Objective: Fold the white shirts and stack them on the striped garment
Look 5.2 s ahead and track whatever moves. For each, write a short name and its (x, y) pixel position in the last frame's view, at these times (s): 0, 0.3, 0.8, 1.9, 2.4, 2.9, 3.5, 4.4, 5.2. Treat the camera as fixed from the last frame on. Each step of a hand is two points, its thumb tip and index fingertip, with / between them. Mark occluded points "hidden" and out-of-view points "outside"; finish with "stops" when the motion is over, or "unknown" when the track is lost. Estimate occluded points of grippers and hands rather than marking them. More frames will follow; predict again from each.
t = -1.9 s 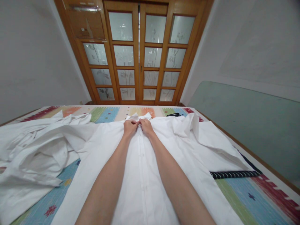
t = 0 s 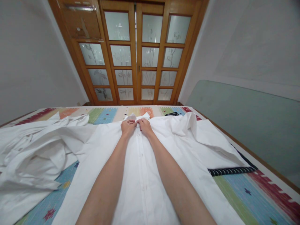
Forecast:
left hand: (136, 124)/(136, 122) (136, 125)/(135, 123) (135, 124)/(133, 123) (135, 124)/(132, 122) (135, 125)/(131, 122) (136, 124)/(131, 123) (135, 124)/(132, 123) (135, 123)/(136, 125) (132, 124)/(133, 117)

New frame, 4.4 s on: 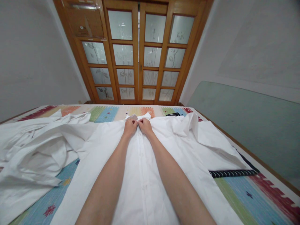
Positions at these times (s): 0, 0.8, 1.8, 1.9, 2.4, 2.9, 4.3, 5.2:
white short-sleeved button-up shirt: (142, 164) (142, 164) (142, 164) (143, 164) (142, 164) (142, 166) (143, 176) (142, 174)
left hand: (136, 122)/(137, 124) (133, 123)/(134, 116) (138, 124)/(136, 123) (138, 124)/(136, 124) (134, 125)/(136, 127) (135, 132)/(138, 128) (134, 139)/(138, 135) (134, 139)/(139, 135)
right hand: (139, 122)/(138, 123) (140, 123)/(141, 121) (144, 121)/(142, 117) (145, 121)/(142, 119) (144, 125)/(141, 124) (142, 130)/(140, 125) (141, 139)/(142, 139) (141, 133)/(139, 134)

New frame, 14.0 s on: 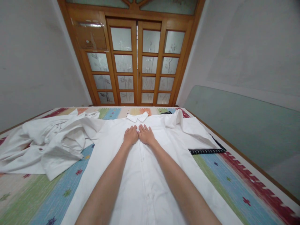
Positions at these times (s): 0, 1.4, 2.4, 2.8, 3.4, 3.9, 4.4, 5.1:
white short-sleeved button-up shirt: (142, 159) (143, 165) (143, 165) (143, 165) (143, 162) (141, 162) (144, 160) (144, 161)
left hand: (136, 132)/(137, 128) (138, 153)/(140, 143) (141, 164)/(141, 151) (138, 148)/(141, 143) (138, 143)/(140, 143) stops
right hand: (138, 132)/(138, 127) (141, 166)/(141, 148) outside outside outside (139, 142)/(142, 141) (142, 141)/(144, 144) (142, 142)/(143, 144)

